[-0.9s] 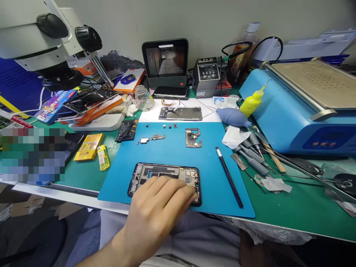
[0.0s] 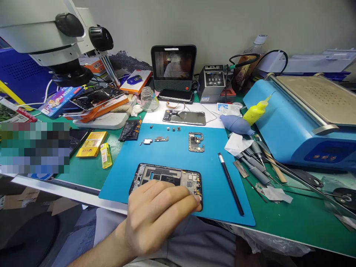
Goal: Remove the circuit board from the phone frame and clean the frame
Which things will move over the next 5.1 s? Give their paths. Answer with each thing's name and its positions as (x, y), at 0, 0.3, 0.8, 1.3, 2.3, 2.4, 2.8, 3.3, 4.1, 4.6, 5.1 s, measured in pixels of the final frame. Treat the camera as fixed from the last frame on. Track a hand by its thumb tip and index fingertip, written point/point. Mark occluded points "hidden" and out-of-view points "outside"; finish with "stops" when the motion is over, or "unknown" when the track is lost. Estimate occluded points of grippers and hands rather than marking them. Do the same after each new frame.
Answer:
left hand: (188, 201)/(195, 198) (192, 202)/(195, 201) (193, 198)/(197, 199) (194, 196)/(196, 198) (194, 195)/(195, 201) (195, 196)/(196, 201) (195, 198)/(197, 196) (201, 212)/(199, 197) (195, 209)/(197, 194) (194, 202)/(196, 195) (189, 212)/(194, 193)

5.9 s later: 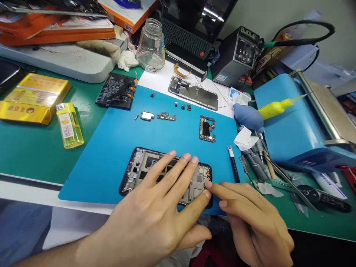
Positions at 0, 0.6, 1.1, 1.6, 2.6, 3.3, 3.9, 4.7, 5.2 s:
black pry tool with silver band: (234, 168) (234, 168) (239, 166) (274, 175) (252, 176) (274, 168) (280, 172) (269, 165) (271, 166)
left hand: (206, 222)/(209, 188) (210, 220)/(211, 191) (214, 214)/(216, 198) (211, 219)/(212, 198) (199, 207)/(208, 190) (216, 193)/(211, 193) (205, 195)/(211, 190) (194, 197)/(208, 192) (209, 194)/(210, 190)
right hand: (226, 203)/(218, 204) (230, 186)/(220, 179) (246, 167)/(244, 174) (275, 178)/(268, 173) (236, 176)/(236, 176) (273, 170)/(268, 166) (273, 174)/(270, 168) (274, 163)/(254, 150) (255, 169)/(253, 158)

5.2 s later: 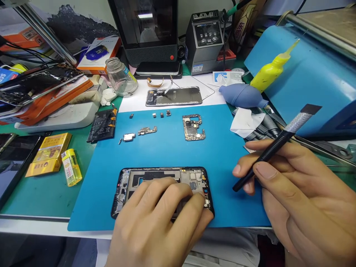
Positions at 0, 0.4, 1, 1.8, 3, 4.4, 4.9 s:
black pry tool with silver band: (275, 147) (276, 148) (276, 147) (279, 147) (272, 147) (264, 129) (224, 143)
left hand: (201, 201)/(202, 197) (206, 202)/(205, 196) (208, 194)/(203, 195) (208, 190)/(197, 204) (199, 223)/(207, 205) (187, 209)/(183, 201) (89, 186)/(74, 238)
right hand: (246, 159)/(246, 145) (246, 160)/(247, 144) (249, 161)/(249, 145) (252, 161)/(250, 145) (241, 164)/(241, 146) (249, 149)/(262, 117) (254, 153)/(252, 124)

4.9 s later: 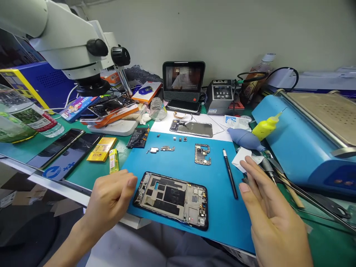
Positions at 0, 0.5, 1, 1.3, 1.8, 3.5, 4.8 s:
phone main circuit board: (202, 154) (202, 154) (198, 159) (193, 203) (194, 206) (194, 207) (192, 201)
left hand: (134, 174)/(121, 202) (203, 167)/(205, 148) (203, 173)/(203, 145) (192, 223)/(198, 179) (195, 228)/(201, 184) (202, 224)/(202, 186) (177, 206)/(174, 203)
right hand: (239, 181)/(244, 162) (248, 183)/(238, 166) (247, 183)/(239, 168) (246, 182)/(239, 167) (247, 183)/(238, 168) (237, 184)/(230, 181) (237, 187)/(227, 180)

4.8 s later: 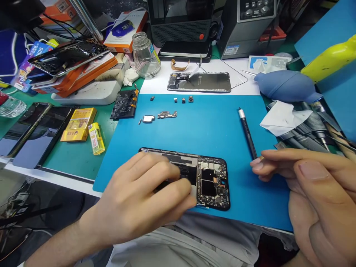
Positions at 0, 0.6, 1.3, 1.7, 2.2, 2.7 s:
left hand: (190, 191)/(185, 186) (187, 202)/(187, 205) (191, 199)/(189, 201) (205, 219)/(195, 202) (187, 205)/(192, 213) (190, 206)/(177, 212)
right hand: (292, 161)/(269, 150) (216, 169)/(215, 154) (232, 186)/(220, 181) (211, 193)/(211, 174) (235, 195)/(211, 177) (214, 192)/(207, 181)

